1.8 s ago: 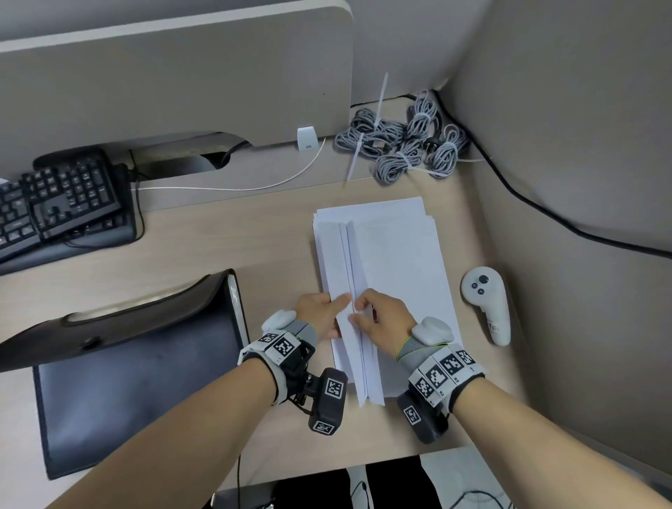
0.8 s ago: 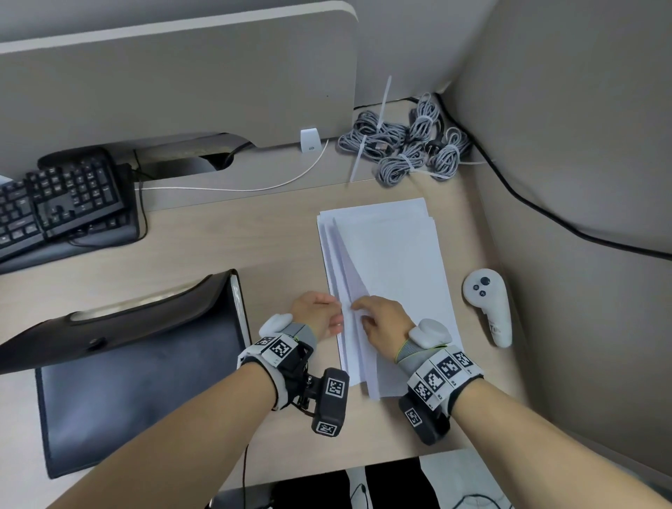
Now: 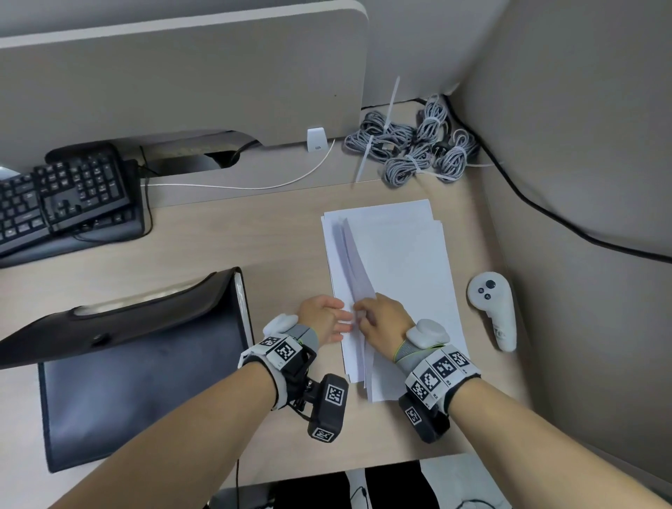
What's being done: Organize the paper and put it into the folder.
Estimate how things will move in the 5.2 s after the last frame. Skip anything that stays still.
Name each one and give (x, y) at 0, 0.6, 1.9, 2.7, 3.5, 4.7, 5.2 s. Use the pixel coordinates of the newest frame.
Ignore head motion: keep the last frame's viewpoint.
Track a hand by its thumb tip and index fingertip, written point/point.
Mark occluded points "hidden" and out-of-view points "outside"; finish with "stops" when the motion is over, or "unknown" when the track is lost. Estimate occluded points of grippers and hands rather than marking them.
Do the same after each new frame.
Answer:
black accordion folder: (140, 364) (140, 364) (140, 364) (140, 364) (140, 364) (140, 364) (173, 391)
stack of white paper: (402, 301) (387, 286) (410, 287) (379, 259) (379, 238) (340, 234) (168, 312)
left hand: (336, 315)/(345, 307) (334, 265)/(337, 278) (378, 253)/(365, 293) (340, 267)/(323, 267) (318, 265)/(315, 254) (290, 282)/(290, 275) (117, 356)/(122, 349)
right hand: (362, 318)/(353, 311) (376, 302)/(361, 288) (373, 317)/(368, 321) (416, 278)/(428, 258) (439, 254)/(446, 258) (404, 244)/(401, 236) (242, 278)/(225, 267)

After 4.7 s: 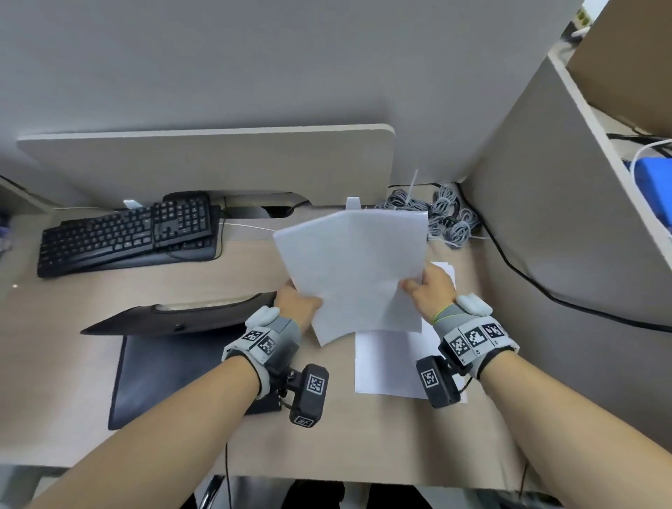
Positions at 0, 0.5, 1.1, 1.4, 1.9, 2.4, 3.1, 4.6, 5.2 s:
black accordion folder: (189, 359) (204, 385) (210, 365) (212, 367) (200, 346) (195, 313) (185, 321) (202, 324) (211, 317)
stack of white paper: (355, 271) (230, 306) (159, 272) (162, 276) (127, 246) (104, 200) (131, 202) (134, 193) (128, 201)
left hand: (314, 302)/(314, 296) (183, 338)/(185, 336) (158, 330)/(164, 325) (164, 331)/(171, 317) (143, 313)/(145, 286) (128, 305)/(119, 307) (137, 305)/(121, 311) (129, 323)/(132, 327) (145, 312)/(157, 311)
right hand: (402, 283)/(400, 277) (283, 289)/(272, 280) (209, 264)/(202, 256) (214, 264)/(203, 269) (202, 225)/(187, 236) (195, 173)/(183, 184) (205, 177)/(203, 185) (214, 176)/(198, 181) (204, 187)/(199, 194)

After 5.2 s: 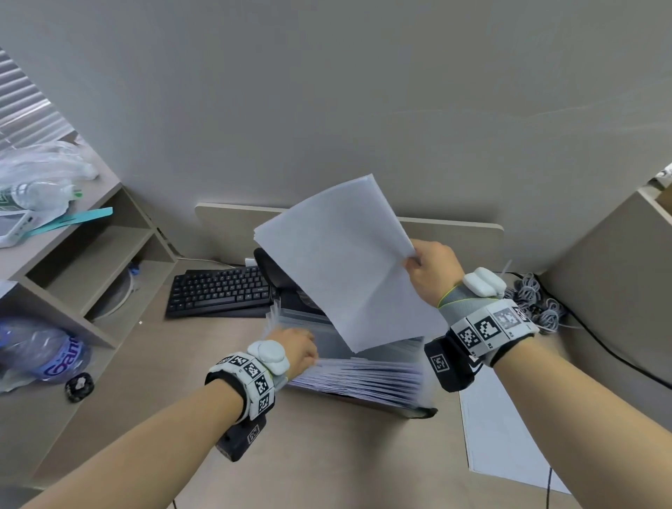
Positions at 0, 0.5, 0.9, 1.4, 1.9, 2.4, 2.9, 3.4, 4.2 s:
black accordion folder: (352, 369) (354, 370) (355, 370) (354, 369) (349, 362) (343, 347) (345, 342) (345, 348) (347, 340)
stack of white paper: (349, 265) (345, 303) (342, 305) (339, 315) (335, 322) hidden hidden hidden hidden
left hand: (315, 356)/(316, 357) (318, 347)/(298, 354) (318, 351)/(287, 357) (320, 353)/(289, 353) (322, 351)/(293, 357) (307, 345)/(288, 346) (319, 351)/(315, 346) (325, 356)/(322, 355) (350, 371)/(334, 353)
right hand: (412, 262)/(407, 267) (407, 282)/(397, 284) (407, 286)/(389, 282) (397, 294)/(375, 287) (376, 297)/(373, 283) (378, 264)/(378, 267) (379, 262)/(379, 267) (383, 269)/(381, 274) (384, 270)/(379, 276)

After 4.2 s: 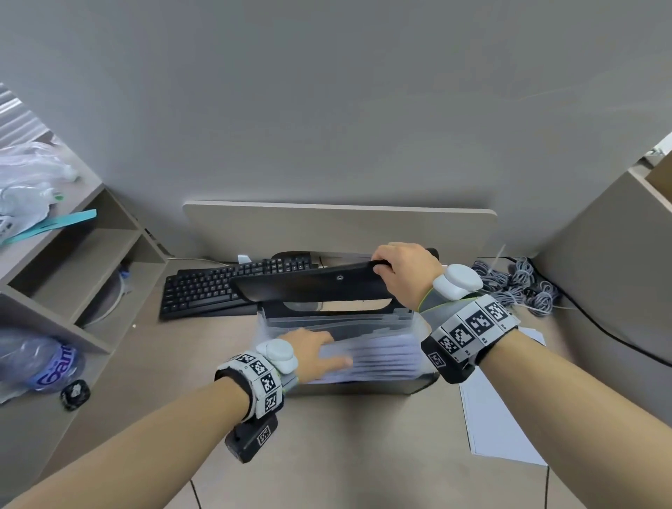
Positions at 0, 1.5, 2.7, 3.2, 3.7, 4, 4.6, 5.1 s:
black accordion folder: (344, 334) (312, 391) (312, 391) (312, 391) (312, 391) (312, 391) (328, 415) (319, 411)
stack of white paper: (499, 415) (499, 415) (468, 386) (467, 334) (462, 345) (466, 345) (357, 325) (314, 321)
left hand: (349, 364)/(332, 347) (453, 383)/(444, 380) (449, 388)/(441, 385) (436, 346)/(443, 341) (433, 347)/(436, 344) (442, 356)/(442, 350) (303, 356)/(303, 342) (291, 369)/(287, 353)
right hand: (379, 262)/(375, 267) (503, 369)/(497, 361) (520, 390)/(518, 380) (530, 348)/(531, 351) (527, 356)/(521, 348) (519, 355)/(516, 354) (406, 323)/(403, 323) (353, 303)/(348, 299)

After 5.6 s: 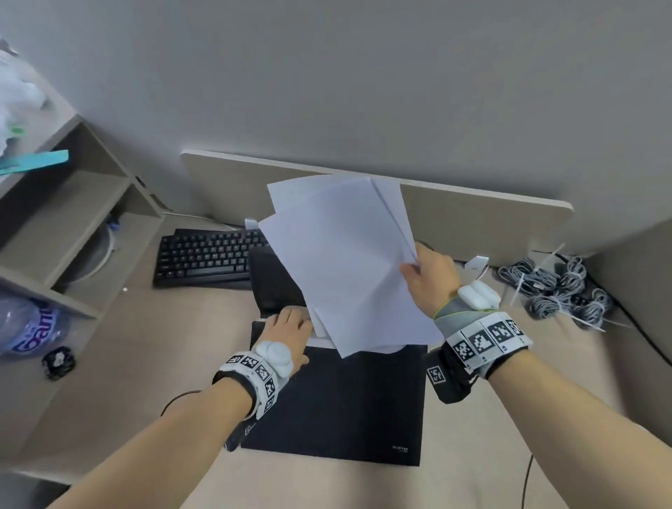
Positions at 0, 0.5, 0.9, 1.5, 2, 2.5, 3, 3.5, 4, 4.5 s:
black accordion folder: (336, 388) (362, 343) (370, 354) (372, 353) (374, 363) (377, 359) (379, 353) (377, 351) (375, 346) (378, 345)
stack of white paper: (349, 264) (409, 221) (414, 230) (413, 230) (411, 232) (408, 235) (391, 289) (376, 291) (373, 304) (370, 285)
left hand: (307, 353)/(307, 321) (305, 357)/(321, 330) (316, 372)/(317, 344) (326, 378)/(315, 357) (321, 354)/(318, 345) (371, 382)/(338, 348) (375, 383)/(347, 329) (360, 367)/(325, 327) (348, 359)/(321, 333) (339, 370)/(317, 352)
right hand: (410, 264)/(405, 262) (496, 226)/(484, 217) (505, 238)/(492, 229) (504, 238)/(490, 226) (503, 241)/(490, 231) (502, 250)/(485, 231) (465, 264)/(465, 265) (458, 256)/(440, 259) (413, 269)/(417, 272) (423, 250)/(428, 254)

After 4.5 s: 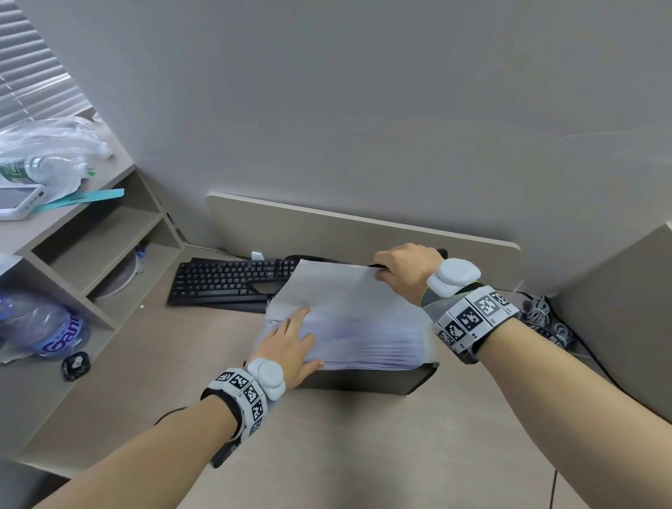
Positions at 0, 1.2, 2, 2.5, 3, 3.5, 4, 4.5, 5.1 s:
black accordion folder: (352, 352) (346, 354) (346, 347) (347, 347) (347, 345) (346, 344) (347, 338) (346, 327) (352, 325)
stack of white paper: (344, 297) (352, 312) (350, 312) (350, 316) (351, 311) (350, 312) (348, 319) hidden hidden
left hand: (318, 372)/(301, 357) (268, 331)/(267, 333) (277, 328)/(273, 322) (273, 330)/(276, 330) (277, 321)/(270, 329) (279, 320)/(275, 311) (294, 319)/(280, 312) (321, 327)/(315, 311) (368, 374)/(348, 336)
right hand: (381, 268)/(385, 271) (370, 284)/(390, 275) (365, 265)/(390, 270) (364, 270)/(391, 273) (362, 268)/(388, 270) (359, 269)/(385, 270) (361, 266)/(384, 267) (362, 264)/(384, 265) (368, 263)/(392, 266)

